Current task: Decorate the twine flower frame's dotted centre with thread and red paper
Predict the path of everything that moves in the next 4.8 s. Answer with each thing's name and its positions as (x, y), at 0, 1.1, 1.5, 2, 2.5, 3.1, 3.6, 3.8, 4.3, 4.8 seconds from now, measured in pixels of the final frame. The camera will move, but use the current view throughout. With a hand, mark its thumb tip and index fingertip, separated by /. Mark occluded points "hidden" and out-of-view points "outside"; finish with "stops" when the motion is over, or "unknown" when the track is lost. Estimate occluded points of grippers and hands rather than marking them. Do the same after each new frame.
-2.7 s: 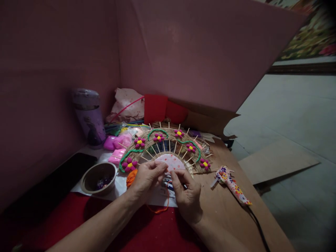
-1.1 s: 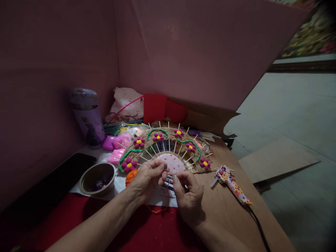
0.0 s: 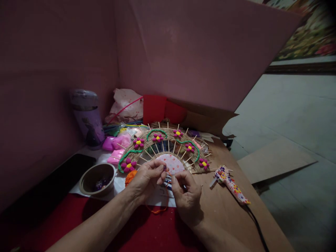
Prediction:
left hand: (166, 166)/(165, 167) (166, 166)/(165, 166) (166, 165)/(165, 166) (166, 165)/(165, 167) (167, 165)/(167, 166) (168, 164)/(168, 168) (168, 164)/(169, 167) (168, 164)/(162, 173) (165, 159)/(156, 173) (169, 164)/(168, 171)
right hand: (173, 179)/(174, 185) (173, 180)/(173, 184) (173, 179)/(174, 185) (172, 179)/(173, 185) (173, 179)/(174, 183) (173, 178)/(174, 182) (172, 177)/(171, 179) (169, 178)/(169, 181) (167, 181)/(165, 181) (170, 178)/(169, 180)

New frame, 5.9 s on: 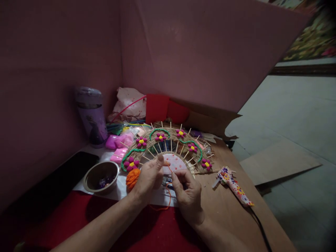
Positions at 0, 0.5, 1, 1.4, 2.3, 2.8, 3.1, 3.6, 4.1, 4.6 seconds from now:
left hand: (166, 157)/(169, 167) (174, 165)/(165, 174) (168, 160)/(162, 174) (169, 165)/(165, 171) (167, 162)/(162, 172) (163, 157)/(160, 165) (169, 164)/(163, 165) (171, 165)/(171, 167) (168, 161)/(171, 165) (170, 164)/(169, 167)
right hand: (173, 175)/(172, 179) (170, 177)/(170, 180) (171, 177)/(170, 179) (173, 175)/(172, 175) (171, 175)/(170, 174) (175, 175)/(174, 176) (177, 176)/(177, 177) (177, 177)/(177, 178) (176, 180)/(175, 183) (176, 181)/(177, 187)

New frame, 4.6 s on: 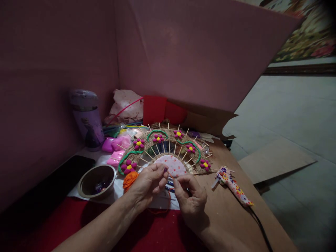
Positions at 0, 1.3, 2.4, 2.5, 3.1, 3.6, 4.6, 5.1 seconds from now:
right hand: (174, 183)/(175, 189) (173, 183)/(175, 189) (173, 182)/(174, 187) (173, 182)/(173, 186) (173, 181)/(170, 177) (175, 181)/(170, 175) (172, 181)/(168, 179) (172, 181)/(169, 180)

